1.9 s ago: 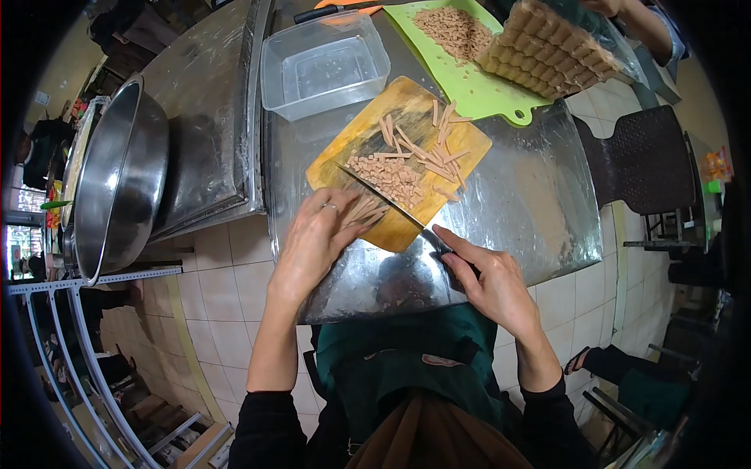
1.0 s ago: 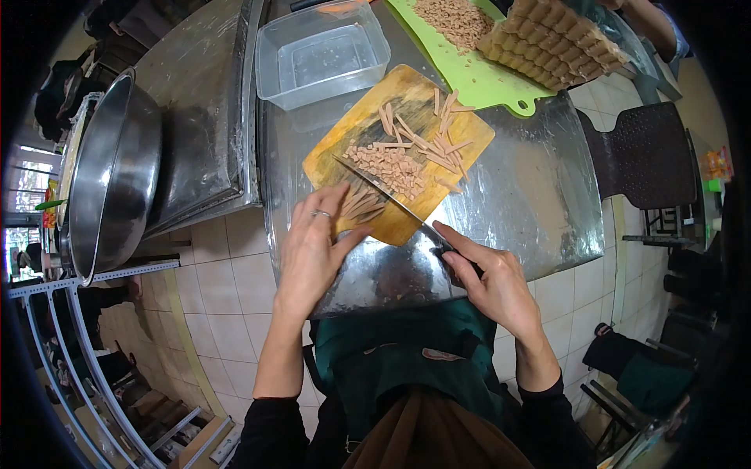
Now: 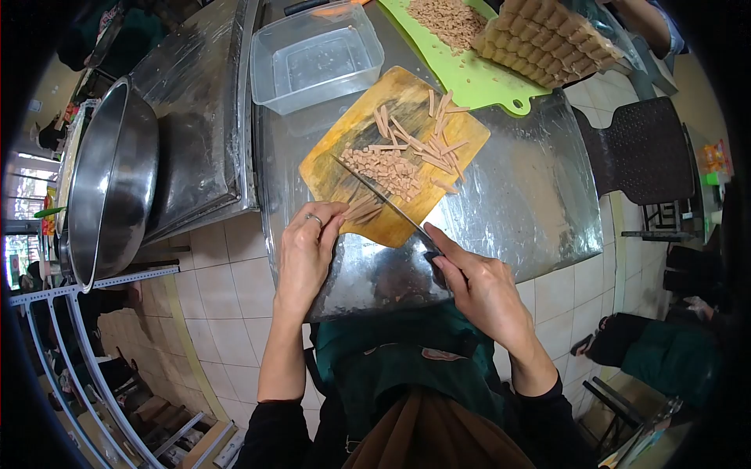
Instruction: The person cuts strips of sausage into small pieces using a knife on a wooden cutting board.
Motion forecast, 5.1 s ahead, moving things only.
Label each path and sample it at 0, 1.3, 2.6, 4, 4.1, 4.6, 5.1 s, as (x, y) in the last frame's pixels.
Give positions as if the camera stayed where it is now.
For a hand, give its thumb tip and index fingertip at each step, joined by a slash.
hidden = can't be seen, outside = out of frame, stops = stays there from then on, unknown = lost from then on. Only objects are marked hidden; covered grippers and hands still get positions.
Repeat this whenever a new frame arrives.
kitchen knife with black handle: (401, 215) (398, 211) (394, 210) (400, 217) (400, 216) (402, 228) (400, 232)
left hand: (339, 220)/(341, 208) (370, 215)/(361, 193) (372, 218)/(361, 194) (367, 209)/(364, 194) (368, 211)/(363, 194) (373, 224)/(360, 199) (369, 221)/(362, 203)
right hand: (440, 263)/(430, 226) (441, 267)/(429, 228) (439, 264)/(427, 227) (447, 273)/(432, 230) (447, 273)/(433, 231) (453, 289)/(439, 244) (455, 297)/(438, 249)

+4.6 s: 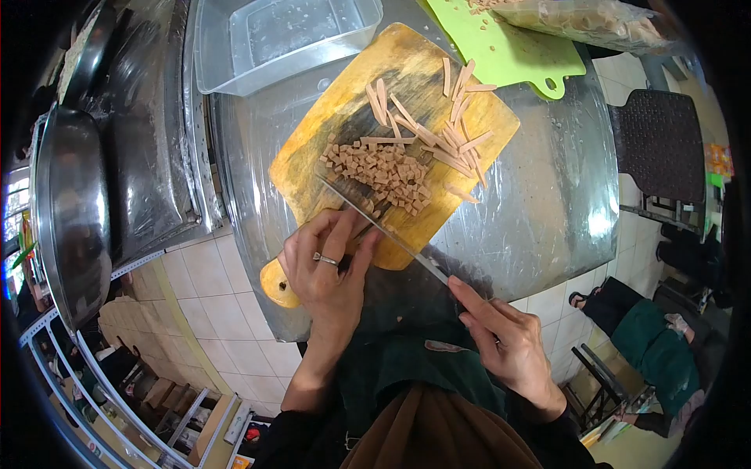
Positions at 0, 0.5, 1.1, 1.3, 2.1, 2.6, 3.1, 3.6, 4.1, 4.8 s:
kitchen knife with black handle: (406, 247) (403, 250) (395, 238) (384, 219) (399, 247) (377, 219) (390, 229) (393, 223) (397, 221) (393, 229)
right hand: (464, 320)/(453, 277) (465, 327)/(451, 283) (461, 315)/(444, 263) (449, 290)/(431, 240) (455, 322)/(442, 273) (442, 294)/(424, 243) (449, 307)/(436, 262) (450, 296)/(437, 252) (454, 295)/(440, 254) (451, 304)/(440, 261)

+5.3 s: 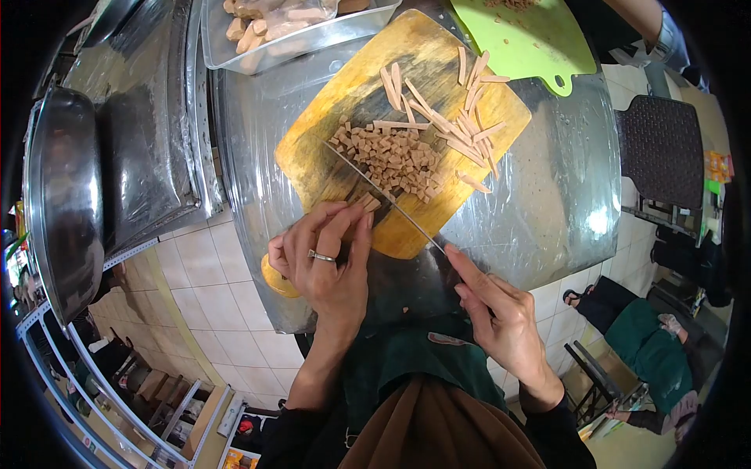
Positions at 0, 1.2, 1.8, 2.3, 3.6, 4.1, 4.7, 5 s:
kitchen knife with black handle: (407, 217) (391, 214) (377, 200) (389, 229) (369, 219) (375, 224) (372, 231) (367, 206)
bundle of sausage strips: (365, 205) (367, 206) (363, 206) (360, 211) (354, 214) (353, 217) stops
left hand: (363, 223)/(355, 208) (358, 221)/(356, 212) (359, 226)/(358, 209) (353, 225)/(351, 212) (347, 229)/(347, 217) (347, 229)/(345, 218) (343, 229)/(332, 221) (343, 230)/(335, 222)
right hand: (458, 291)/(449, 247) (451, 292)/(439, 242) (439, 281)/(425, 231) (453, 308)/(437, 262) (434, 294)/(417, 249) (439, 302)/(427, 256) (432, 305)/(418, 263) (430, 283)/(415, 236)

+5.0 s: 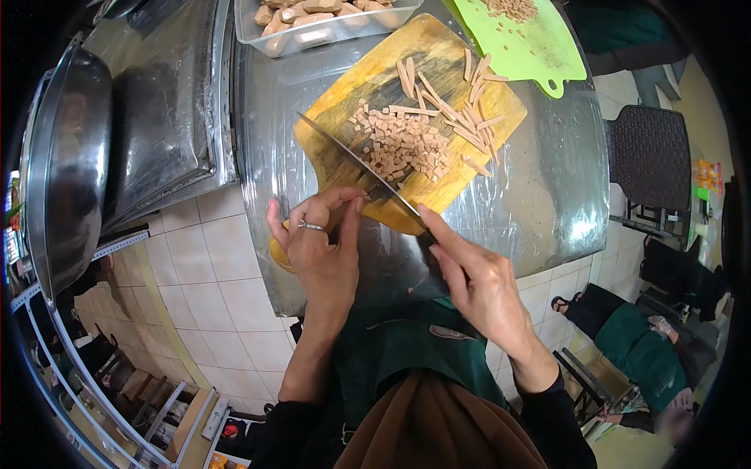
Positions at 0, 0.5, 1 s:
kitchen knife with black handle: (380, 181) (384, 211) (366, 193)
right hand: (438, 258)/(426, 209) (440, 288)/(430, 240) (430, 260)/(415, 213)

